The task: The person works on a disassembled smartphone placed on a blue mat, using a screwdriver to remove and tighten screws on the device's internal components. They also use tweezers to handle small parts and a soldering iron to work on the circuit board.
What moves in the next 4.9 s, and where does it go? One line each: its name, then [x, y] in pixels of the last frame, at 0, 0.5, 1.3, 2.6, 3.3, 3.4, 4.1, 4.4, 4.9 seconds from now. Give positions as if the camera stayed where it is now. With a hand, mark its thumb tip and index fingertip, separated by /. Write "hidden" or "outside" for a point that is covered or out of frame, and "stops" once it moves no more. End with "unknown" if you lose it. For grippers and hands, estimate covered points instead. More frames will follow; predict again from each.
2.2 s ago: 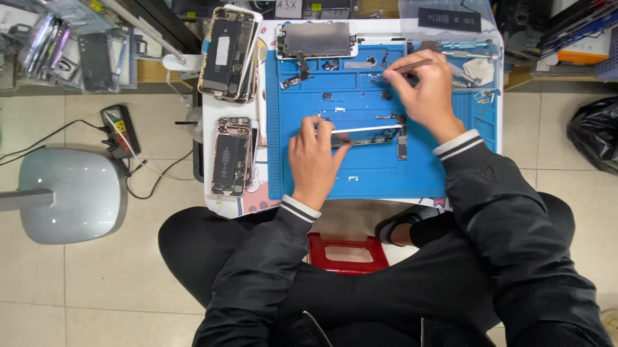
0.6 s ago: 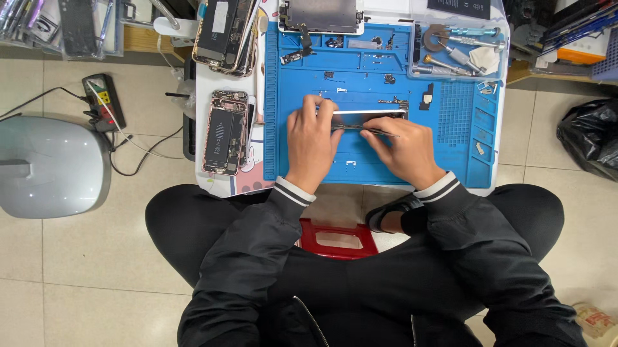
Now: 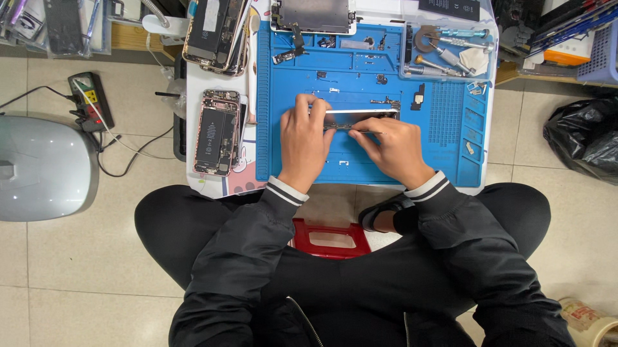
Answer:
metal tweezers: [361, 132] [361, 130] [366, 132] [411, 60] [398, 56] [399, 55] [435, 44] [483, 76] [458, 117]
right hand: [354, 129]/[354, 129] [353, 128]/[353, 128] [356, 133]/[356, 133] [395, 58]/[396, 61] [382, 55]/[383, 58] [382, 55]/[383, 59] [415, 41]/[414, 41] [460, 71]/[472, 46] [456, 107]/[454, 99]

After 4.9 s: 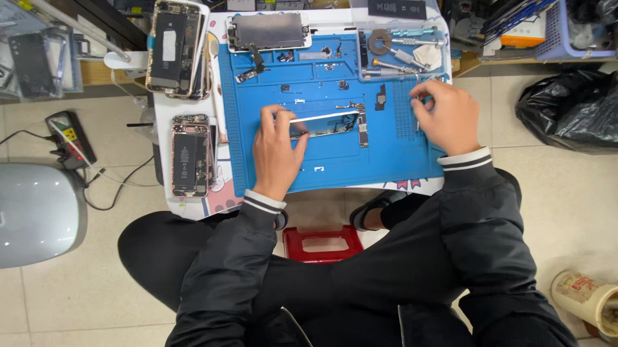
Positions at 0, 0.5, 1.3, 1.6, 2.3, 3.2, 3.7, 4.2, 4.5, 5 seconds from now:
silver phone back housing: [320, 125] [319, 127] [327, 107] [327, 131] [312, 162] [308, 134] [312, 123] [318, 131] [318, 130] [320, 138]
metal tweezers: [421, 112] [415, 101] stops
gray precision screwdriver: [403, 57] [403, 57] [460, 50] [426, 138] [345, 154] [331, 110] [401, 77] [430, 94] [415, 87] [418, 105]
left hand: [304, 135]/[295, 124] [315, 130]/[295, 124] [301, 132]/[311, 113] [336, 161]/[329, 134] [323, 177]/[312, 157] [285, 153]/[300, 116] [287, 150]/[297, 122] [289, 158]/[297, 137] stops
right hand: [417, 102]/[413, 95] [428, 53]/[430, 59] [461, 45]/[462, 47] [420, 134]/[408, 139] [314, 164]/[331, 160] [327, 115]/[327, 117] [398, 67]/[384, 78] [439, 73]/[415, 91] [416, 70]/[401, 89] [418, 84]/[405, 104]

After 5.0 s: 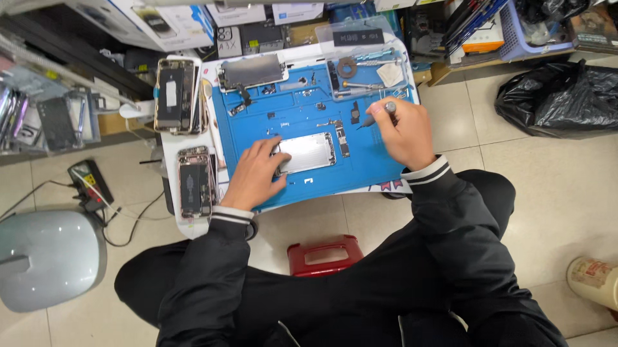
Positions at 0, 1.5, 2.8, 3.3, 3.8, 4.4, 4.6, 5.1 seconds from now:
silver phone back housing: [303, 153] [288, 149] [288, 149] [291, 162] [292, 152] [291, 157] stops
gray precision screwdriver: [378, 116] [398, 99] [358, 108] [316, 129] [312, 129] [308, 134] stops
left hand: [282, 176]/[287, 159] [354, 238]/[347, 233] [338, 227]/[338, 209] [297, 177]/[293, 151] [302, 172]/[295, 149] [300, 175]/[293, 148] [300, 175]/[294, 148] [302, 181]/[294, 148]
right hand: [375, 99]/[370, 117] [393, 90]/[391, 98] [367, 97]/[353, 105] [307, 133]/[305, 130] [303, 136]/[303, 132] [301, 141]/[301, 135] stops

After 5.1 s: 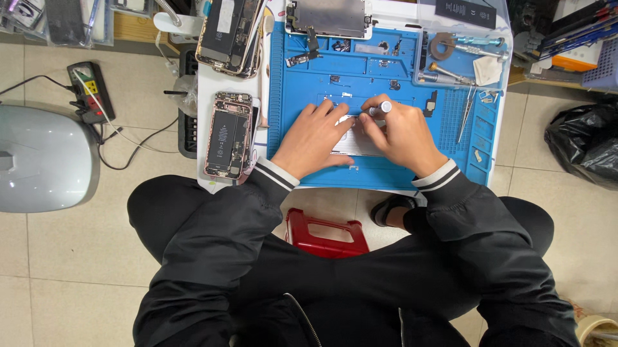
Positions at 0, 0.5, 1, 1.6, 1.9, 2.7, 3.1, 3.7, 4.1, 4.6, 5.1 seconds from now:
metal tweezers: [466, 114] [466, 114] [466, 114] [466, 114] [466, 114] [466, 114] [466, 114] [466, 114] [468, 115] [406, 113] [387, 126]
gray precision screwdriver: [375, 111] [370, 112] [355, 112] [361, 116] [363, 115] [390, 108] [490, 61] [472, 65] stops
right hand: [365, 116]/[366, 109] [363, 116]/[364, 96] [357, 111]/[357, 105] [373, 110]/[366, 100] [373, 111]/[366, 99] [378, 107]/[382, 92] [481, 62]/[489, 54] [485, 73]/[488, 69] [470, 99]/[469, 90] [379, 120]/[382, 118] [370, 120]/[369, 120]

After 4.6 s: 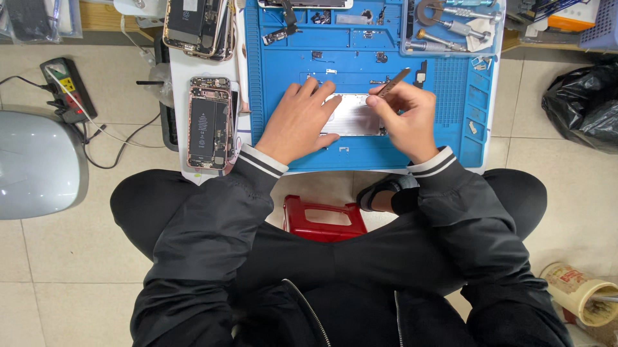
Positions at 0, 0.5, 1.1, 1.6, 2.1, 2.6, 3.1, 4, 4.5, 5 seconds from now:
metal tweezers: [391, 84] [374, 100] stops
right hand: [366, 95]/[369, 92] [357, 96]/[356, 96] stops

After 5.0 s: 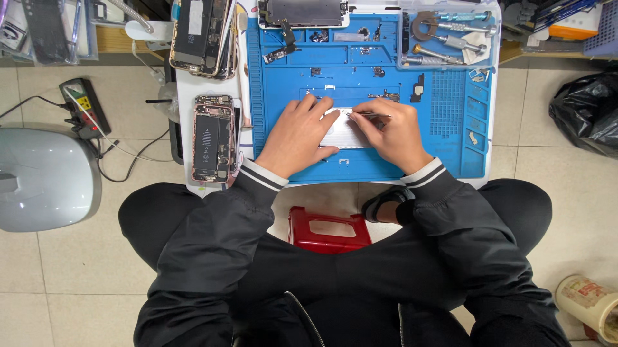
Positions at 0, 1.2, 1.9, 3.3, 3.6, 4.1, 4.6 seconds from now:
metal tweezers: [368, 115] [371, 116] [370, 115] [376, 100] [373, 101] [365, 98] [367, 95]
right hand: [356, 113]/[353, 112] [357, 115]/[354, 114] [356, 115]/[354, 115] [362, 96]/[360, 95] [361, 97]/[359, 94] [353, 93]/[351, 92] [356, 90]/[353, 90]

